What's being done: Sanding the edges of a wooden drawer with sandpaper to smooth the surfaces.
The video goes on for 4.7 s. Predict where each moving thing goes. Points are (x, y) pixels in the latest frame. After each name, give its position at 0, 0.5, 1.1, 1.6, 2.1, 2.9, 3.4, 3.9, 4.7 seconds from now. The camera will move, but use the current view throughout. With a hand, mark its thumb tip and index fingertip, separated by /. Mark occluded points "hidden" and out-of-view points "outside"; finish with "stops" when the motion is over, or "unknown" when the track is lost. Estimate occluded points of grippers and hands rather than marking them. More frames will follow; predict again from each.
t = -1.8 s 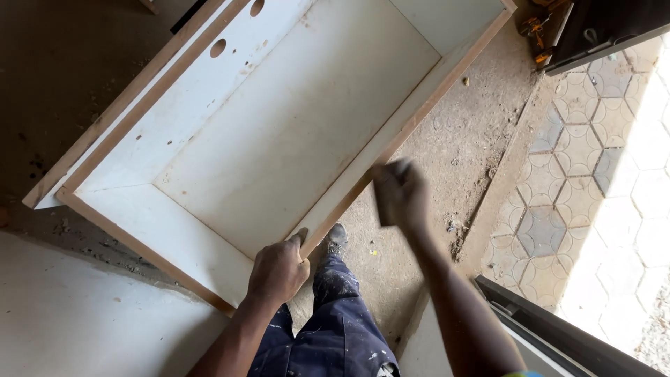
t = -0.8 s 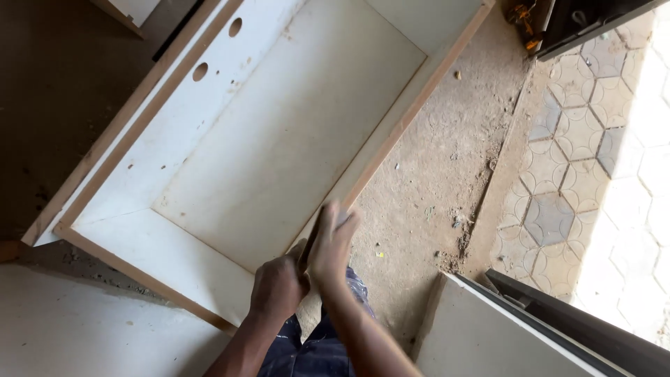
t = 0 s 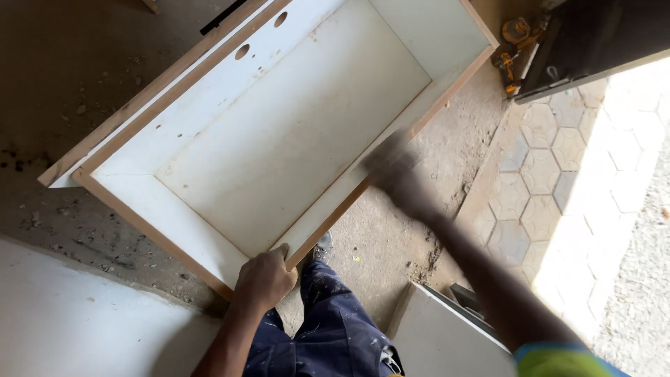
white wooden drawer with black handle: (288, 126) (291, 127) (290, 121) (295, 118) (300, 107) (301, 107) stops
dark folded sandpaper: (385, 157) (337, 211) (374, 168) (438, 101) (380, 174) (442, 89) (434, 110) (389, 157) (458, 84)
left hand: (290, 274)/(289, 250) (287, 270)/(289, 254) (287, 271)/(292, 257) (318, 237)/(320, 226) (351, 204)/(353, 180) (347, 202)/(354, 173) (347, 203)/(351, 173) (348, 202)/(350, 196) (353, 197)/(351, 190)
right hand: (356, 193)/(348, 168) (344, 237)/(331, 229) (367, 183)/(362, 168) (442, 96)/(441, 92) (396, 144)/(396, 153) (447, 59)/(485, 66) (444, 125)/(433, 109) (386, 177)/(365, 171) (430, 102)/(433, 87)

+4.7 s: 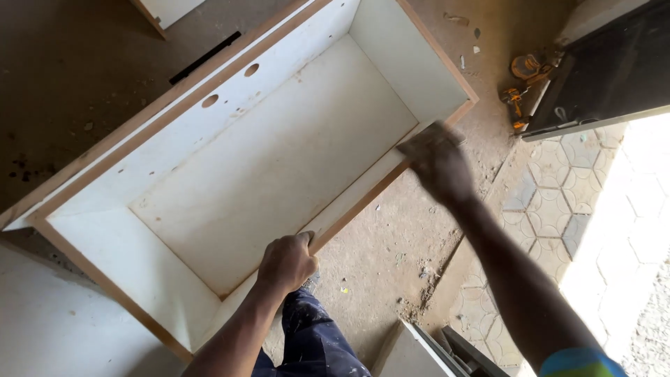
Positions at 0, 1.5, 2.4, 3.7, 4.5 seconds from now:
white wooden drawer with black handle: (267, 162) (264, 164) (268, 164) (257, 154) (256, 148)
dark folded sandpaper: (425, 145) (368, 187) (419, 174) (424, 136) (320, 221)
left hand: (309, 254)/(312, 243) (305, 255)/(310, 248) (326, 230)/(323, 232) (280, 272)/(287, 263) (282, 269)/(282, 270)
right hand: (394, 161)/(401, 145) (368, 197)/(354, 183) (431, 160)/(446, 156) (429, 102)/(447, 117) (311, 209)/(329, 205)

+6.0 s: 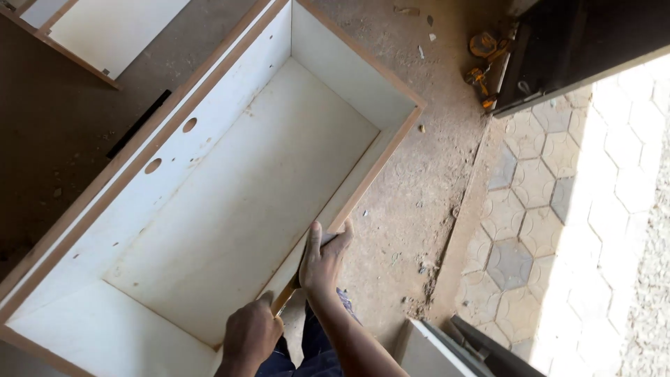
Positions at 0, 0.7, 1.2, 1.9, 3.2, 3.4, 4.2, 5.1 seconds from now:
white wooden drawer with black handle: (222, 209) (233, 211) (232, 201) (236, 193) (224, 194) (218, 201) (229, 205) (254, 188)
dark folded sandpaper: (319, 249) (422, 125) (374, 179) (399, 137) (394, 197) (451, 145) (396, 135) (421, 125)
left hand: (270, 318)/(272, 309) (339, 235)/(335, 235) (339, 234)/(335, 228) (330, 237)/(332, 228) (330, 238)/(330, 227) (334, 236)/(333, 228) (332, 234)/(339, 234) (345, 233)/(335, 220)
right hand: (321, 216)/(350, 216) (418, 144)/(417, 124) (379, 200)/(373, 186) (417, 109)/(432, 130) (408, 187)/(415, 185) (454, 140)/(451, 133) (387, 167)/(381, 155) (416, 113)/(426, 117)

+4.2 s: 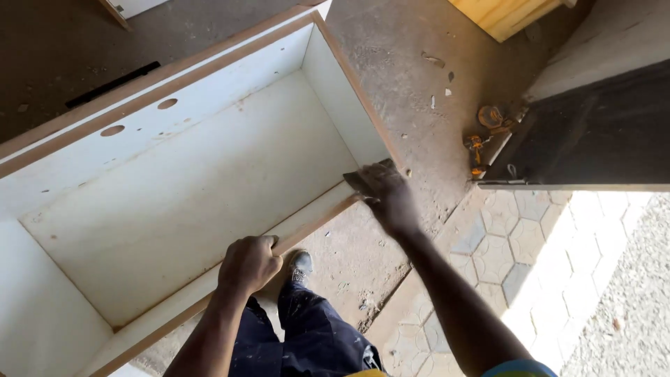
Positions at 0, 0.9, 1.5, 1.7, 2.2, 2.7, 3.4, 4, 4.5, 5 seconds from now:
white wooden drawer with black handle: (178, 194) (209, 185) (210, 187) (210, 187) (204, 191) (202, 191) (215, 188) stops
dark folded sandpaper: (368, 180) (396, 177) (352, 225) (391, 202) (312, 247) (393, 207) (371, 184) (344, 202) (357, 208) (403, 182)
left hand: (271, 255)/(279, 255) (284, 257)/(281, 240) (279, 256)/(276, 246) (276, 256)/(275, 251) (277, 255)/(275, 252) (274, 252)/(274, 246) (304, 236)/(307, 223) (308, 231)/(309, 229) (301, 233)/(305, 234) (302, 234)/(306, 235)
right hand: (350, 206)/(348, 193) (395, 166)/(404, 172) (350, 200)/(356, 207) (378, 193)/(382, 199) (305, 232)/(312, 238) (378, 195)/(383, 203) (384, 166)/(395, 177) (364, 171)/(382, 180) (348, 192)/(367, 196) (393, 167)/(409, 179)

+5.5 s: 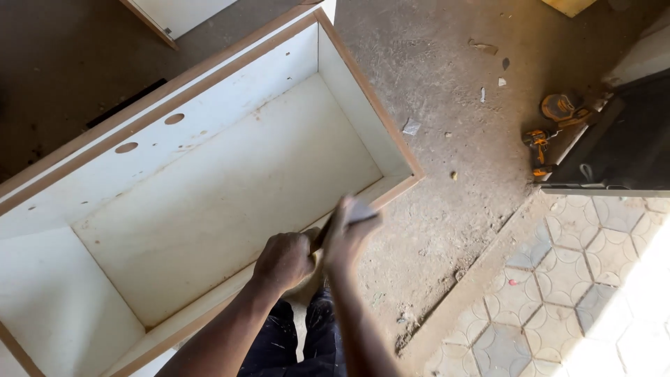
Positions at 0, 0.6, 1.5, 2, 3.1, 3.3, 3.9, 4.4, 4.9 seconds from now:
white wooden drawer with black handle: (211, 201) (211, 198) (211, 200) (207, 198) (191, 218) (182, 230) (142, 242) (119, 266) (128, 257)
dark folded sandpaper: (345, 218) (383, 207) (332, 201) (346, 197) (302, 223) (355, 195) (312, 217) (270, 243) (280, 261)
left hand: (305, 255)/(314, 243) (305, 258)/(311, 247) (304, 258)/(311, 254) (303, 256)/(309, 255) (304, 260)/(293, 255) (252, 292)/(251, 289) (153, 358)/(166, 339) (128, 370)/(161, 334) (162, 347)/(184, 320)
right hand: (359, 189)/(379, 199) (391, 191)/(412, 190) (342, 181)/(361, 187) (346, 181)/(369, 178) (309, 225)/(307, 219) (329, 204)/(337, 198) (290, 214)/(299, 216) (256, 236)/(270, 233) (261, 248)/(316, 235)

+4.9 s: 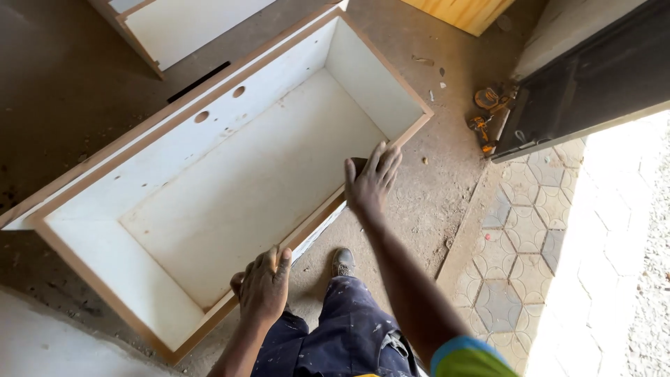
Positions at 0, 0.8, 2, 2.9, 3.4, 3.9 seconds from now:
white wooden drawer with black handle: (241, 183) (282, 151) (283, 159) (290, 168) (291, 177) (282, 176)
dark folded sandpaper: (358, 173) (436, 112) (375, 63) (385, 93) (397, 97) (434, 134)
left hand: (288, 243)/(280, 246) (414, 133)/(412, 132) (413, 178)/(408, 179) (410, 176)/(406, 180) (411, 176)/(405, 181) (424, 165)/(416, 169)
right hand: (346, 160)/(381, 148) (428, 92)/(433, 84) (378, 49)/(376, 54) (383, 82)/(393, 69) (389, 82)/(395, 79) (427, 129)/(431, 116)

